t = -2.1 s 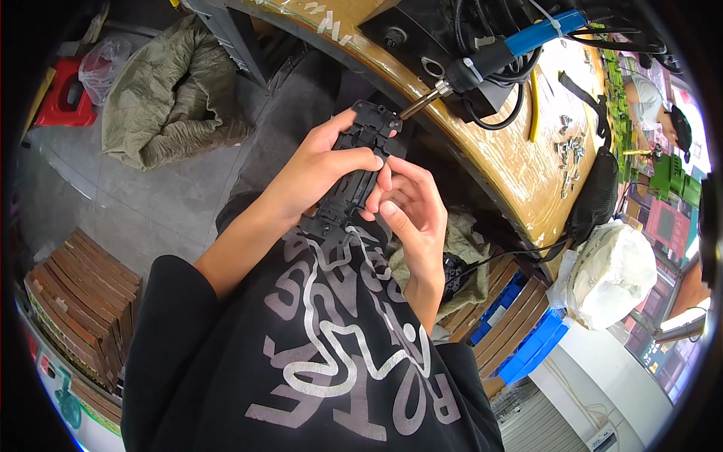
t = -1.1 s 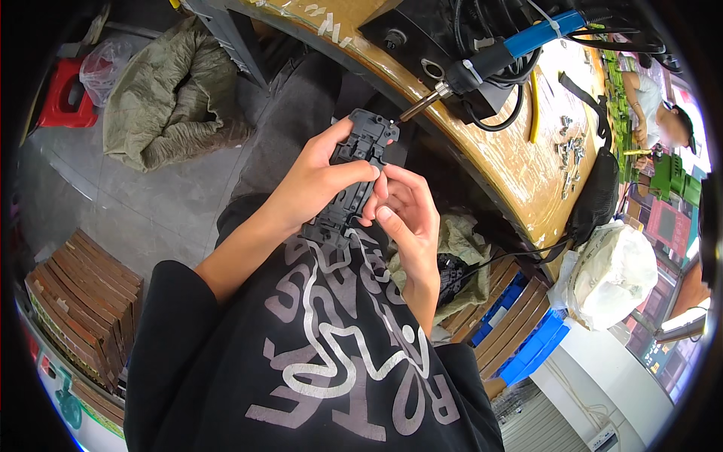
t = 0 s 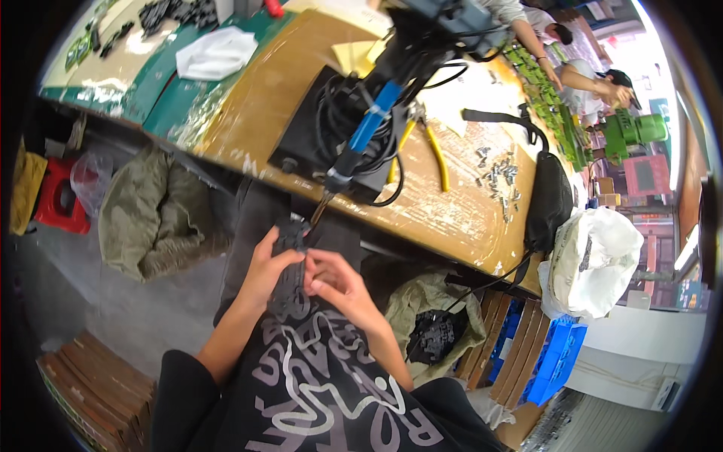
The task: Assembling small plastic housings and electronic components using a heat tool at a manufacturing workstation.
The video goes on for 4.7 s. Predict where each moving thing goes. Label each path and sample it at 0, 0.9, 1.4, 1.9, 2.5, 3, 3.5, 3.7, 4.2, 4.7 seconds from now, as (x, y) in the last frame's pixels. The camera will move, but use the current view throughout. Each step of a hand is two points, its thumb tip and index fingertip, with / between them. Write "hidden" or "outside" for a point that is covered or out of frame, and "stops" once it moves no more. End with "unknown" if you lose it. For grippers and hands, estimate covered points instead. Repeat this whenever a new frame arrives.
black plastic toy car chassis: (291, 269) (333, 269) hidden hidden hidden hidden hidden hidden hidden hidden
black plastic toy car chassis: hidden hidden hidden hidden hidden (154, 15) (164, 9) (147, 10) (108, 184) (408, 294)
left hand: (300, 255)/(303, 232) (327, 270)/(325, 245) (299, 252)/(302, 241) (288, 250)/(292, 241) (142, 99)/(141, 95) (153, 33)/(134, 35) (152, 31)/(141, 40) (134, 34)/(132, 41) (121, 253)/(138, 233) (338, 301)/(355, 289)
right hand: (314, 286)/(312, 254) (354, 274)/(363, 267) (442, 326)/(450, 331) (430, 283)/(433, 282) (488, 189)/(496, 181) (487, 187)/(489, 186) (491, 196)/(493, 195) (491, 192)/(492, 188) (488, 221)/(491, 219) (398, 343)/(417, 342)

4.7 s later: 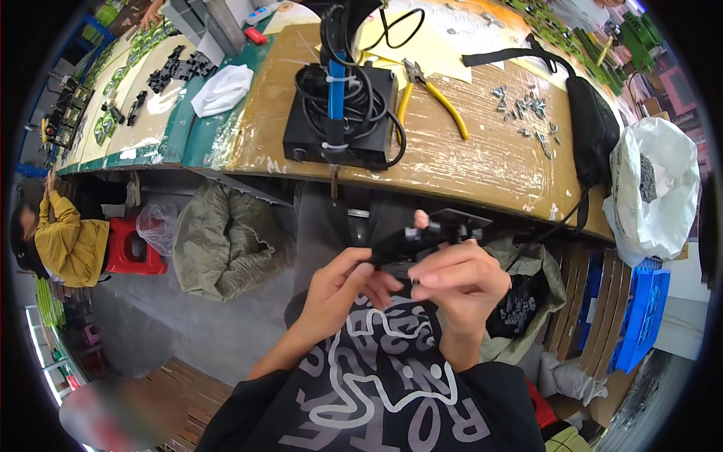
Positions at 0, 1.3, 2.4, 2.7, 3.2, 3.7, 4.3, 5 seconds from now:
black plastic toy car chassis: (416, 241) (436, 248) (418, 251) (399, 253) (354, 277) (328, 288) (347, 255) (345, 254)
small silver pin: (416, 280) (472, 240) (446, 240) (433, 240) hidden hidden hidden hidden
left hand: (363, 265)/(384, 253) (413, 277)/(420, 249) (392, 279)/(407, 251) (380, 280)/(393, 252) (345, 302)/(360, 272) (351, 267)/(375, 258) (361, 236)/(349, 216) (358, 233)/(349, 213)
right hand: (411, 295)/(431, 291) (465, 249)/(481, 231) (447, 243)/(458, 235) (435, 245)/(438, 225) (397, 253)/(392, 244) (371, 256)/(363, 250) (356, 258)/(360, 221) (355, 256)/(361, 218)

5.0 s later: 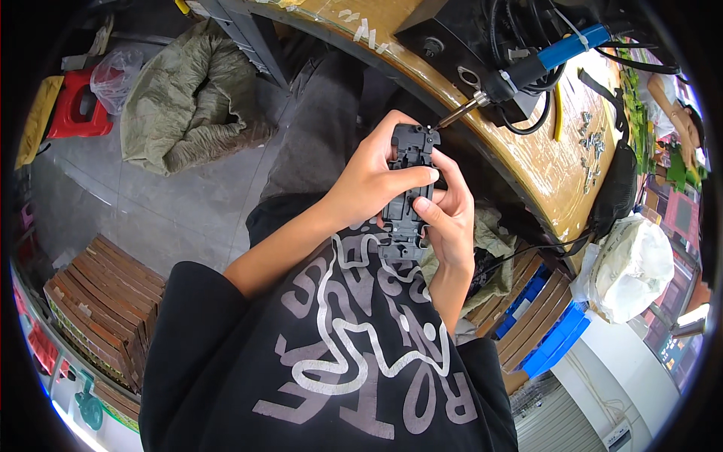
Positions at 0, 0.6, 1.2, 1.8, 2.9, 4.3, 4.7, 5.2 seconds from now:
right hand: (413, 197)/(425, 150) (409, 195)/(419, 149) (410, 190)/(422, 143) (416, 189)/(424, 142) (414, 193)/(417, 147) (417, 186)/(418, 139) stops

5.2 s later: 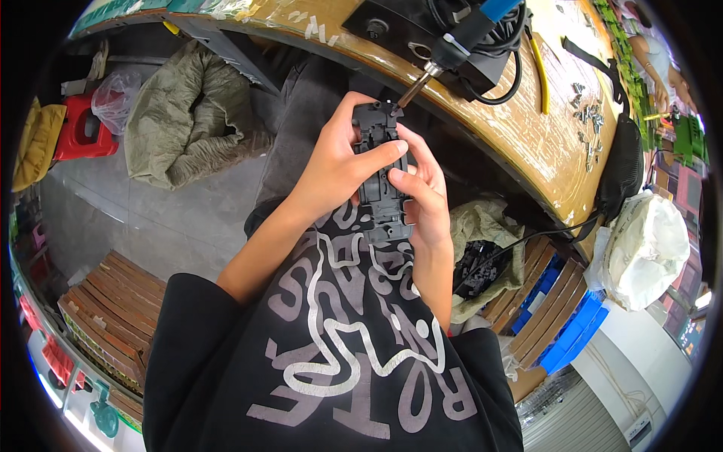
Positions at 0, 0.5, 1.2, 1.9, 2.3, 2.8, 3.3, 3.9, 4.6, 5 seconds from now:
black plastic toy car chassis: (382, 172) (393, 185) hidden hidden hidden hidden hidden hidden hidden hidden
black plastic toy car chassis: hidden hidden hidden hidden hidden hidden hidden (112, 33) (356, 102) (421, 178)
small silver pin: hidden hidden hidden hidden hidden hidden hidden hidden (472, 187) (455, 190)
left hand: (398, 147)/(385, 118) (390, 166)/(382, 146) (395, 160)/(394, 155) (216, 71)/(217, 64) unknown
right hand: (391, 172)/(391, 126) (399, 187)/(398, 170) (479, 241)/(481, 241) (579, 146)/(580, 139) (578, 146)/(579, 145) (571, 152)/(574, 148) (564, 154)/(568, 154) (561, 156)/(563, 157) (471, 193)/(500, 155) (449, 195)/(498, 158)

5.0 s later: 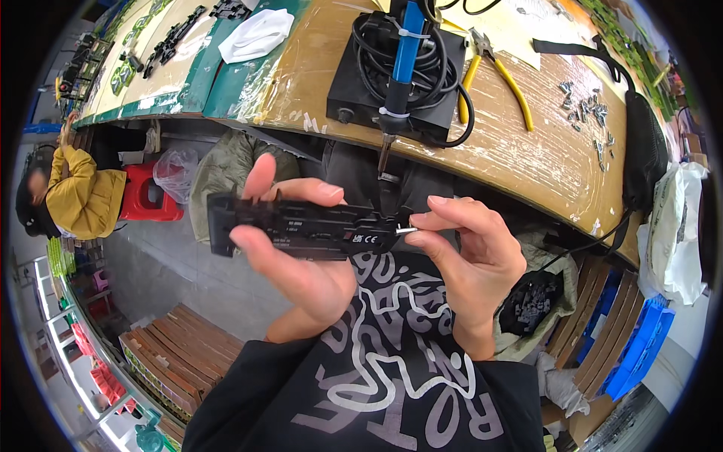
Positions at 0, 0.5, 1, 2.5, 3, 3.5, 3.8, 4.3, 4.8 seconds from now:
black plastic toy car chassis: (305, 228) (348, 278) (379, 289) (373, 239) (372, 235) (371, 233) (371, 232) (369, 227) (369, 225)
small silver pin: (407, 231) (424, 242) (425, 241) hidden hidden hidden hidden hidden hidden
left hand: (223, 237)/(256, 155) (252, 350)/(234, 237) (285, 381)/(289, 281) (384, 209)/(382, 196) (382, 205)/(381, 191) (379, 205)/(380, 190) (379, 205)/(379, 189) (377, 201)/(377, 188) (378, 199)/(377, 188)
right hand: (410, 235)/(433, 196) (427, 244)/(453, 211) (427, 249)/(443, 220) (387, 246)/(391, 199) (386, 241)/(389, 194) (384, 240)/(387, 193) (384, 241)/(388, 194) (382, 236)/(385, 190) (382, 234)/(385, 187)

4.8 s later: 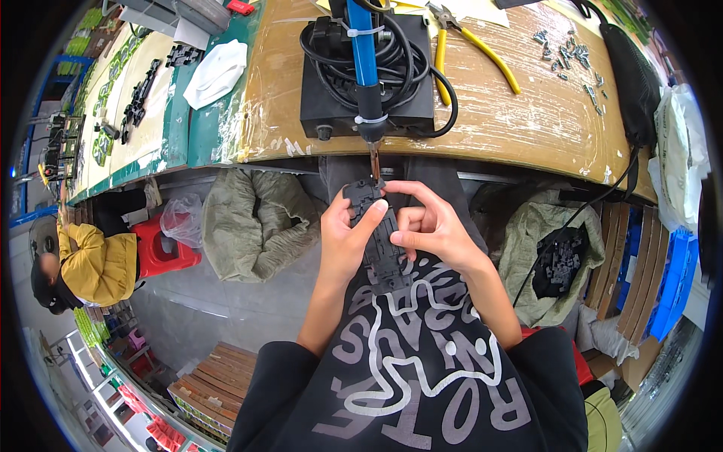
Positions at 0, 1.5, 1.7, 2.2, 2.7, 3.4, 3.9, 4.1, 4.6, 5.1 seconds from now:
black plastic toy car chassis: (377, 236) (497, 210) hidden hidden hidden hidden hidden hidden hidden hidden
black plastic toy car chassis: hidden hidden hidden hidden hidden (147, 90) (130, 100) (116, 109) (381, 258) (417, 273)
small silver pin: hidden hidden hidden hidden hidden hidden hidden hidden (525, 204) (517, 246)
left hand: (381, 205)/(378, 193) (383, 211)/(389, 208) (385, 203)/(389, 200) (376, 210)/(380, 205) (207, 194)/(205, 188) (153, 100)/(139, 120) (137, 115)/(125, 121) (134, 120)/(125, 130) (304, 273)/(297, 286) (367, 265)/(356, 273)
right hand: (394, 239)/(386, 190) (506, 215)/(506, 217) (549, 250)/(546, 254) (550, 193)/(562, 188) (567, 82)/(565, 76) (560, 98)/(565, 98) (560, 96)/(563, 94) (562, 96)/(566, 95) (527, 205)/(528, 187) (527, 247)/(519, 224)

